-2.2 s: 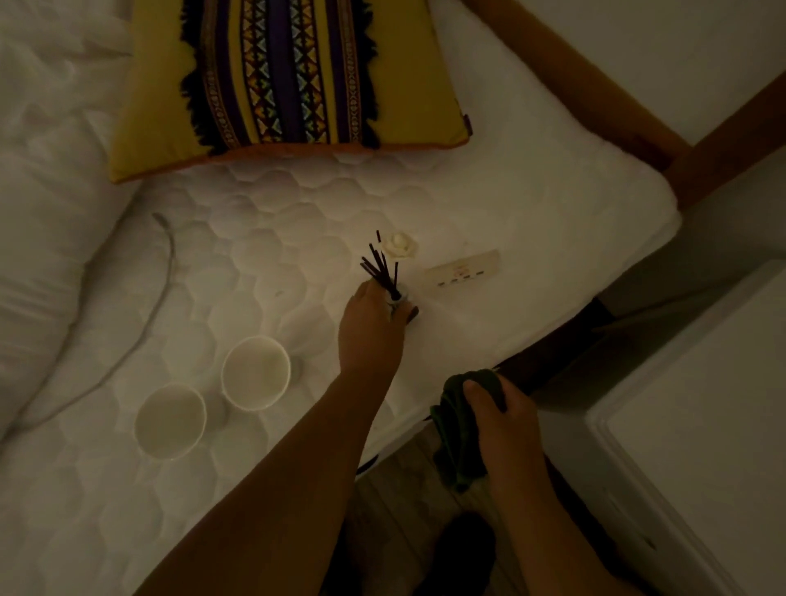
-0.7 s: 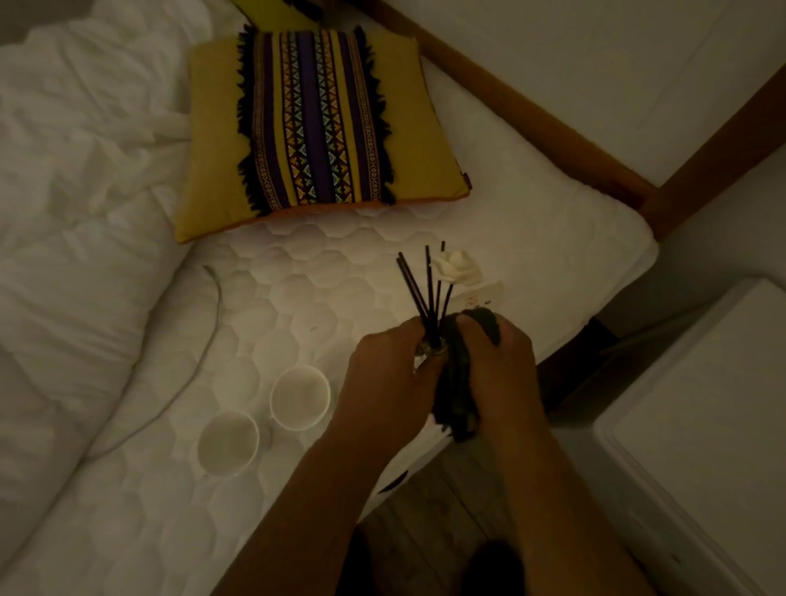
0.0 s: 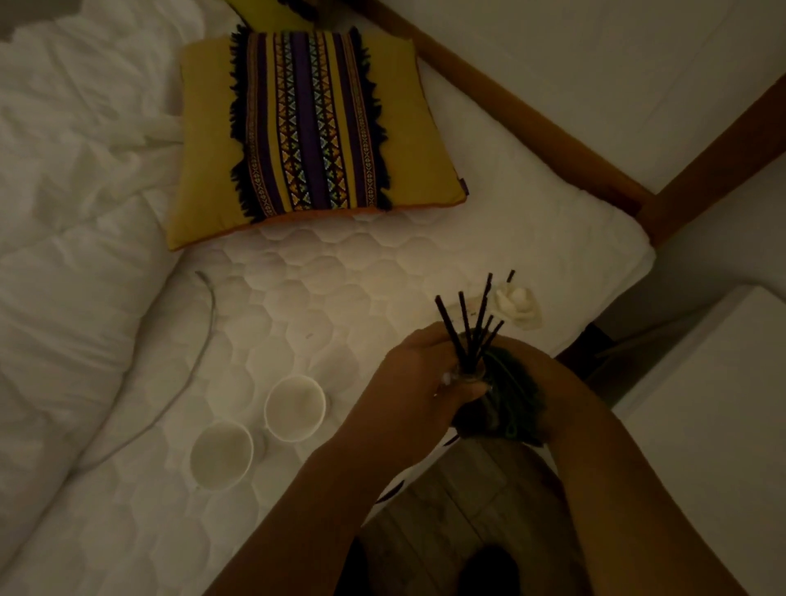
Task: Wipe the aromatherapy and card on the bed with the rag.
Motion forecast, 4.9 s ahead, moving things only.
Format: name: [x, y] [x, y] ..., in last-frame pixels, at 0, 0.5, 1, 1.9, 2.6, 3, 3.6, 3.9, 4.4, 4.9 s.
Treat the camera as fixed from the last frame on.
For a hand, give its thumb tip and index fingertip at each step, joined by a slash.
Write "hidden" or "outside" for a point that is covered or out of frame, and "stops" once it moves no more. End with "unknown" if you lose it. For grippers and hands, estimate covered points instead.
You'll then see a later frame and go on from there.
reed diffuser with white flower: [467, 379] [400, 352] [379, 381] [385, 383] [385, 383] [385, 383] [385, 383] [385, 383] [385, 383] hidden
white no-smoking card: [467, 313] [467, 313] [467, 313] [493, 308] [497, 348] [499, 375] [520, 353] [483, 297] [467, 316] hidden
dark green rag: [439, 405] [427, 415] [485, 430] [550, 417] [512, 344] [508, 339] [568, 338] [555, 397] [558, 405] hidden
left hand: [479, 377]/[487, 364] [414, 346]/[410, 337] [393, 382]/[381, 356] [458, 323]/[457, 317] [512, 388]/[519, 369] [501, 390]/[511, 373] [487, 372]/[496, 347] [463, 308]/[466, 291] [461, 359]/[431, 322] unknown

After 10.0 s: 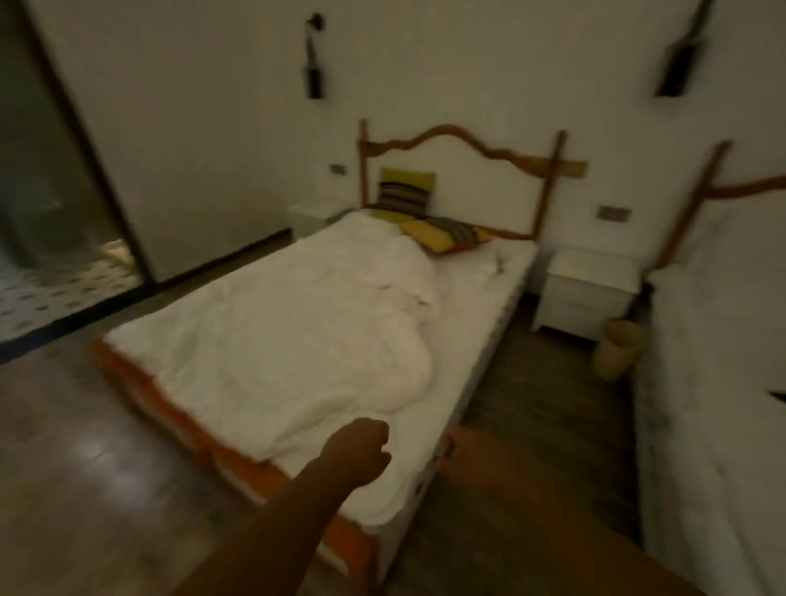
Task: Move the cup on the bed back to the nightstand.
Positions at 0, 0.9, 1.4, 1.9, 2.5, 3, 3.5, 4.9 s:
white cup: hidden [476, 277] [476, 277] [476, 277] [476, 277] [475, 281] [504, 275] [572, 246]
white cup: hidden [483, 271] [483, 271] [483, 271] [483, 271] [482, 274] [515, 272] [590, 253]
left hand: [390, 448]/[383, 434] [562, 274]/[557, 274] [577, 239]/[574, 239] [522, 235]/[515, 234] [492, 266]/[476, 261] [483, 284]/[470, 274] [511, 278]/[500, 269] [576, 252]/[571, 235]
right hand: [436, 460]/[442, 446] [582, 283]/[589, 283] [602, 248]/[607, 248] [533, 238]/[533, 236] [498, 262]/[491, 253] [486, 280]/[476, 266] [516, 274]/[509, 265] [585, 252]/[595, 241]

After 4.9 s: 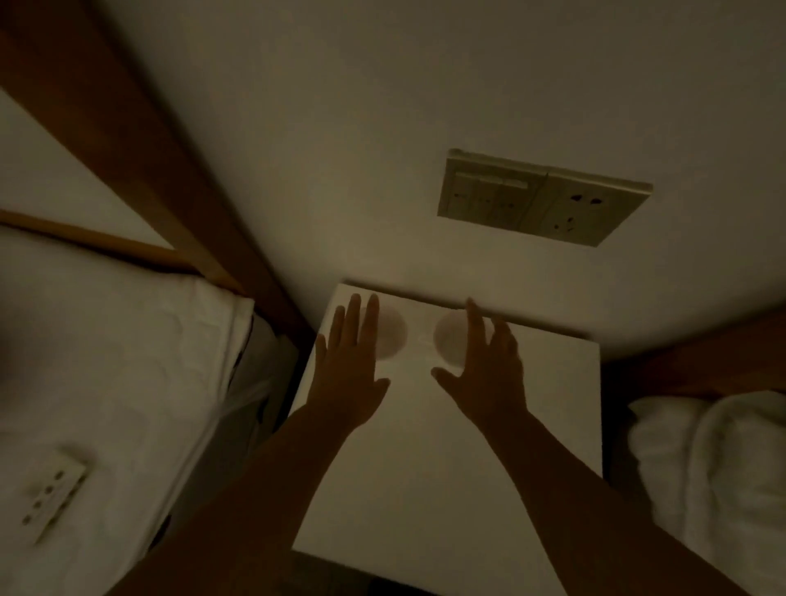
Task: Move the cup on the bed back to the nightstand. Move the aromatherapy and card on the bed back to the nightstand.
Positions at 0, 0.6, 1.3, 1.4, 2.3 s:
reed diffuser with white flower: outside outside outside outside [473, 483]
white no-smoking card: [49, 494] [49, 494] [63, 510] [60, 520] [551, 495]
left hand: [392, 375]/[368, 295] outside outside outside [482, 504]/[472, 454]
right hand: [430, 371]/[473, 304] [94, 594]/[131, 486] [58, 532]/[63, 480] [63, 534]/[71, 499] [557, 505]/[566, 494]

